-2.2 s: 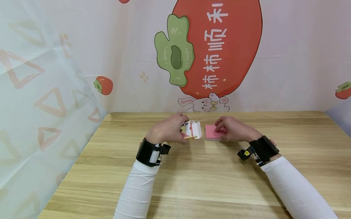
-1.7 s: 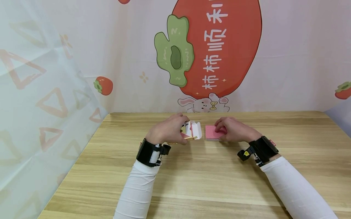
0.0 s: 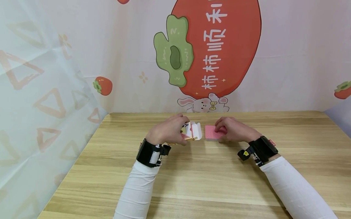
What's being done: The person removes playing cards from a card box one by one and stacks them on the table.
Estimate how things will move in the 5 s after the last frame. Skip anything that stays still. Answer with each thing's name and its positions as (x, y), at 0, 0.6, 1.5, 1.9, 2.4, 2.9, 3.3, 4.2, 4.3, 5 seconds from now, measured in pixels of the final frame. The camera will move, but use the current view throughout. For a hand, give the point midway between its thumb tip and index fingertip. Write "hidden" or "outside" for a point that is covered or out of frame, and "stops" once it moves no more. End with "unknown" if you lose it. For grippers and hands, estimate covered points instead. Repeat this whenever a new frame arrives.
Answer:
left hand: (185, 134) (185, 134) (186, 134) (187, 135) (188, 135) (191, 134) (192, 135) (189, 133) (188, 132) (185, 129)
right hand: (214, 137) (215, 137) (215, 138) (213, 136) (205, 125) (198, 132) (199, 135) (200, 134) (200, 133) (205, 127)

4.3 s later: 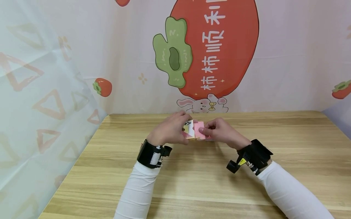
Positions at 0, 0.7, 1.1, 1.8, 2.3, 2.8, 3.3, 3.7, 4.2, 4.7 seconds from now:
red-backed playing card: (198, 130) (199, 125) (198, 125) (200, 129) (204, 134) (204, 135) (204, 135) (204, 135) (204, 134) (209, 132)
right hand: (200, 133) (204, 127) (204, 127) (203, 123) (201, 139) (200, 140) (200, 141) (199, 142) (202, 141) (208, 137)

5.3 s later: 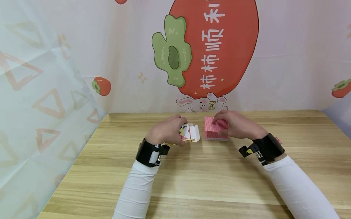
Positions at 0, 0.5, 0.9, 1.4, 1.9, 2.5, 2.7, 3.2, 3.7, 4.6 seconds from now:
red-backed playing card: (216, 124) (215, 129) stops
right hand: (214, 130) (213, 134) stops

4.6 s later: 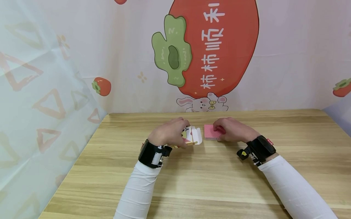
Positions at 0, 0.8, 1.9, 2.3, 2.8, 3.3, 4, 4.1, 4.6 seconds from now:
left hand: (184, 138) (185, 138) (186, 139) (186, 139) (186, 139) (186, 140) (186, 139) (187, 137) (190, 132)
right hand: (213, 136) (213, 137) (213, 136) (213, 136) (213, 137) (213, 137) (209, 133) (207, 130) (197, 131)

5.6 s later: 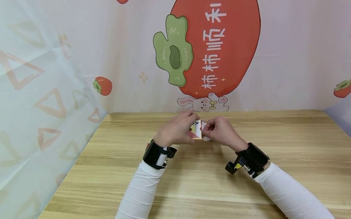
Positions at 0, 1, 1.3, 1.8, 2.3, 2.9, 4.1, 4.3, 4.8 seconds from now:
white and yellow playing card box: (195, 130) (196, 131) (195, 130) (190, 128) (187, 126) (186, 127) (189, 131) stops
left hand: (194, 132) (195, 134) (194, 133) (190, 130) (187, 127) (187, 129) (189, 134) stops
right hand: (201, 134) (202, 136) (202, 135) (207, 130) (212, 128) (212, 129) (201, 133) stops

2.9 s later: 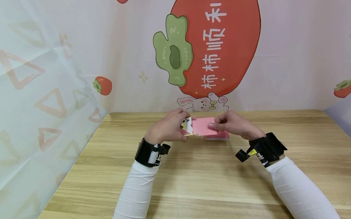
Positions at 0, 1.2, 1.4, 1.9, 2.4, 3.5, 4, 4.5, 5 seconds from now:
red-backed playing card: (205, 127) (207, 132) (207, 132) (208, 132) (207, 133) (209, 132) (216, 122) (219, 118) (217, 125)
right hand: (212, 129) (201, 133) (202, 134) (202, 134) (204, 138) (207, 139) (215, 129) (216, 125) (214, 131)

